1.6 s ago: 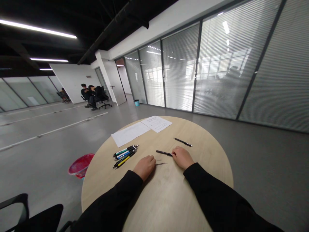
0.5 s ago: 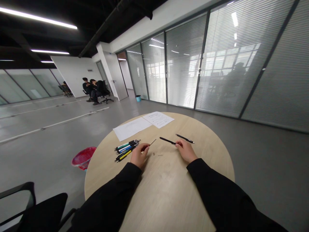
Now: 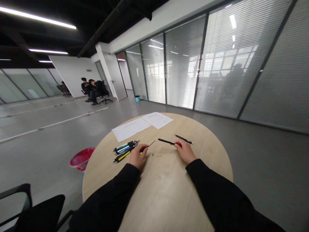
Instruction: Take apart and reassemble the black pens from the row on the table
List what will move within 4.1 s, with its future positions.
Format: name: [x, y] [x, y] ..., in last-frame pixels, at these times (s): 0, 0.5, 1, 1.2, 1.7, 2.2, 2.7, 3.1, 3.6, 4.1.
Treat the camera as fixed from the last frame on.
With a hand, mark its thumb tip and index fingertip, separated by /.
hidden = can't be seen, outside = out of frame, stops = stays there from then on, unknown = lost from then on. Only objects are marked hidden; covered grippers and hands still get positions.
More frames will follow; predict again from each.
black pen: [168, 142] [168, 143] [166, 147] [164, 148] [164, 148] [163, 149] stops
right hand: [176, 145]/[174, 145] [176, 145]/[175, 146] [175, 147]/[173, 149] [173, 148]/[172, 150] [173, 148]/[171, 149] [172, 149]/[170, 150] [171, 149]/[170, 151] [171, 150]/[169, 151] stops

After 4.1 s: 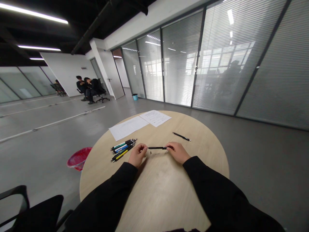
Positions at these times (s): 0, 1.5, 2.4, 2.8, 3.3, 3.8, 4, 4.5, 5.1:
black pen: [158, 148] [159, 150] [163, 143] [164, 143] [162, 144] [161, 147] stops
small pen spring: [157, 153] [157, 153] hidden hidden [147, 145] stops
left hand: [148, 148]/[147, 150] [148, 149]/[148, 151] [156, 154]/[157, 154] [157, 154]/[157, 156] [146, 147]/[147, 148] stops

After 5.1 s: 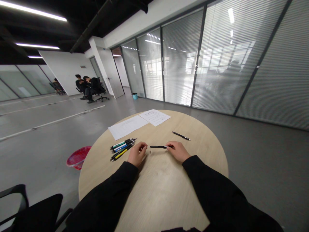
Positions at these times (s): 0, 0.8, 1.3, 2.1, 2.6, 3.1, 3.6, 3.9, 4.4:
silver pen tip cone: [150, 152] [150, 152] [150, 152] [150, 152] [150, 152] [150, 152] [148, 150] [147, 148] [144, 146]
left hand: [146, 147]/[147, 148] [148, 147]/[147, 148] [150, 148]/[149, 147] [148, 147]/[147, 150] [149, 148]/[148, 150] [148, 148]/[147, 148] [152, 152]/[150, 154] [152, 150]/[150, 154] [145, 143]/[143, 151]

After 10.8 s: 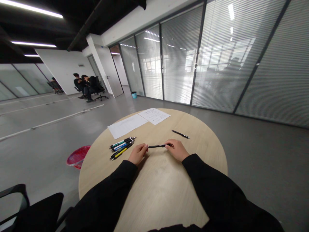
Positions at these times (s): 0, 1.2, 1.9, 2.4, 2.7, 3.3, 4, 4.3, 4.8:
silver pen tip cone: [148, 147] [148, 147] [148, 148] [148, 147] [147, 147] [146, 143] [145, 135] [147, 133] [152, 133]
left hand: [149, 145]/[147, 152] [150, 146]/[148, 151] [149, 145]/[147, 153] [149, 146]/[147, 153] [149, 146]/[147, 151] [148, 144]/[146, 146] [150, 142]/[151, 142] [151, 142]/[152, 140] [154, 143]/[155, 143]
right hand: [166, 146]/[164, 146] [166, 146]/[164, 147] [167, 146]/[164, 146] [166, 146]/[163, 146] [166, 147]/[163, 148] [163, 150]/[161, 150] [157, 157]/[152, 148] [157, 159]/[151, 156] [156, 159]/[153, 158]

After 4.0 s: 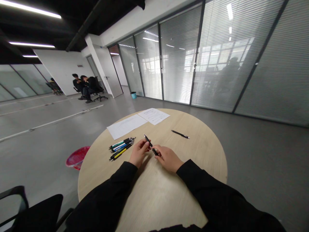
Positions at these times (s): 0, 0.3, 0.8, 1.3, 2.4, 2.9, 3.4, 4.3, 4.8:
silver pen tip cone: [145, 136] [147, 134] [151, 134] stops
right hand: [157, 158]/[152, 149] [156, 160]/[150, 156] [156, 160]/[152, 158] stops

